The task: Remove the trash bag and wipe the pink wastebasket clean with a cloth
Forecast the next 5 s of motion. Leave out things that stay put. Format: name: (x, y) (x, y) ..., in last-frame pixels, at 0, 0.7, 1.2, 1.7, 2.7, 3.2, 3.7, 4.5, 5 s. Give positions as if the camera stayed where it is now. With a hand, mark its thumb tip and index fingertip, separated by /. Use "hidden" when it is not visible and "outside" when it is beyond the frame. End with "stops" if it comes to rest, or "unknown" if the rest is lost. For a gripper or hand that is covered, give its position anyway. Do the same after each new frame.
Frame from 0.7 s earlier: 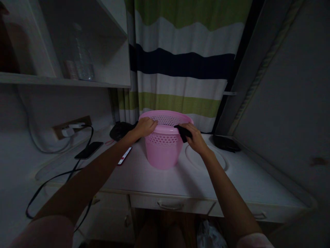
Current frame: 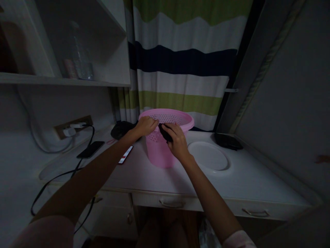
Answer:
black cloth: (166, 133) (176, 130) (180, 131) (183, 130) (185, 130) (158, 129) (180, 131) (157, 130) (183, 131)
left hand: (158, 122)/(154, 125) (158, 121)/(153, 126) (157, 123)/(153, 128) (156, 121)/(152, 128) (153, 121)/(148, 128) (152, 121)/(153, 125) (153, 121)/(150, 128) stops
right hand: (171, 139)/(161, 126) (176, 129)/(172, 126) (182, 132)/(176, 127) (183, 130)/(177, 126) (184, 130)/(179, 127) (162, 133)/(156, 124) (181, 132)/(175, 127) (160, 133)/(156, 126) (184, 130)/(178, 126)

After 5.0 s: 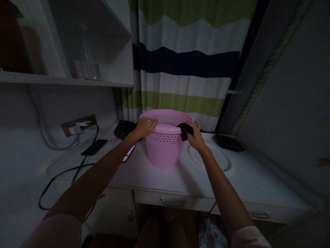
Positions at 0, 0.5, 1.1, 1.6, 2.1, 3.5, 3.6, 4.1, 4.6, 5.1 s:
black cloth: (185, 130) (166, 130) (189, 129) (176, 130) (182, 130) (188, 130) (189, 129) (158, 128) (175, 131) (164, 130)
right hand: (186, 130)/(181, 126) (170, 133)/(163, 125) (189, 128)/(184, 125) (178, 132)/(171, 126) (183, 130)/(176, 126) (186, 129)/(181, 126) (188, 128)/(183, 126) (162, 131)/(160, 126) (177, 132)/(171, 126) (168, 132)/(162, 125)

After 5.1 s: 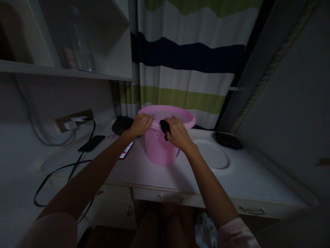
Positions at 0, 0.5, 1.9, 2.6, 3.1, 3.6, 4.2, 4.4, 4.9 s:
black cloth: (164, 127) (180, 128) (190, 126) (182, 129) (192, 127) (169, 130) (194, 126) (184, 130) (185, 131)
right hand: (169, 130)/(163, 122) (181, 127)/(175, 123) (187, 119)/(186, 121) (180, 123)/(178, 123) (189, 120)/(186, 122) (165, 124)/(167, 126) (193, 119)/(189, 122) (181, 123)/(181, 124) (183, 126)/(181, 125)

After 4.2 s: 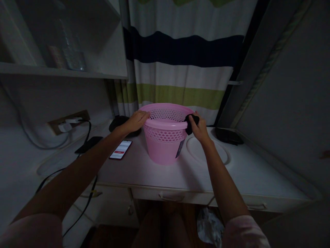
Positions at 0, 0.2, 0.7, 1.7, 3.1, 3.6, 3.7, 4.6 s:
pink plastic wastebasket: (165, 133) (165, 134) (166, 135) (165, 135) (166, 142) stops
black cloth: (191, 123) (181, 128) (181, 128) (199, 161) (158, 167) (172, 166) (164, 167) (158, 168)
left hand: (150, 114)/(147, 122) (150, 114)/(148, 122) (150, 115)/(148, 122) (135, 146)/(146, 151) (153, 163)/(154, 161) (155, 164)/(157, 160) (155, 164)/(157, 161) (152, 162)/(154, 162)
right hand: (189, 116)/(186, 119) (177, 121)/(177, 121) (179, 123)/(178, 122) (197, 157)/(192, 152) (157, 175)/(155, 165) (170, 173)/(168, 166) (162, 173)/(161, 166) (156, 173)/(155, 166)

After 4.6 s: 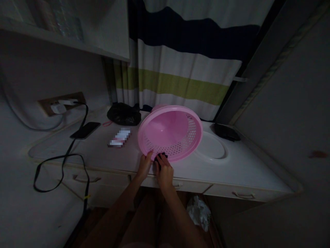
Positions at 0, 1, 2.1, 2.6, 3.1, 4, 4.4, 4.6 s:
black cloth: (160, 158) (167, 161) (184, 156) (164, 162) (181, 159) (176, 161) (174, 161) (186, 157)
right hand: (158, 163)/(157, 155) (167, 161)/(166, 158) (181, 157)/(180, 155) (161, 162)/(161, 159) (178, 161)/(178, 157) (175, 163)/(174, 159) (173, 163)/(172, 159) (185, 160)/(183, 157)

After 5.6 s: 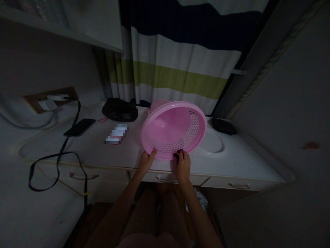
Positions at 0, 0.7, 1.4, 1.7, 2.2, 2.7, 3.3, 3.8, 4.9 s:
black cloth: (177, 155) (173, 157) (178, 155) (183, 154) (170, 158) (180, 155) (192, 142) (175, 156) (188, 146)
right hand: (177, 158)/(175, 154) (173, 159)/(171, 155) (177, 158)/(174, 154) (183, 156)/(179, 153) (170, 159)/(167, 155) (180, 158)/(177, 153) (193, 147)/(188, 142) (178, 160)/(173, 154) (187, 150)/(185, 145)

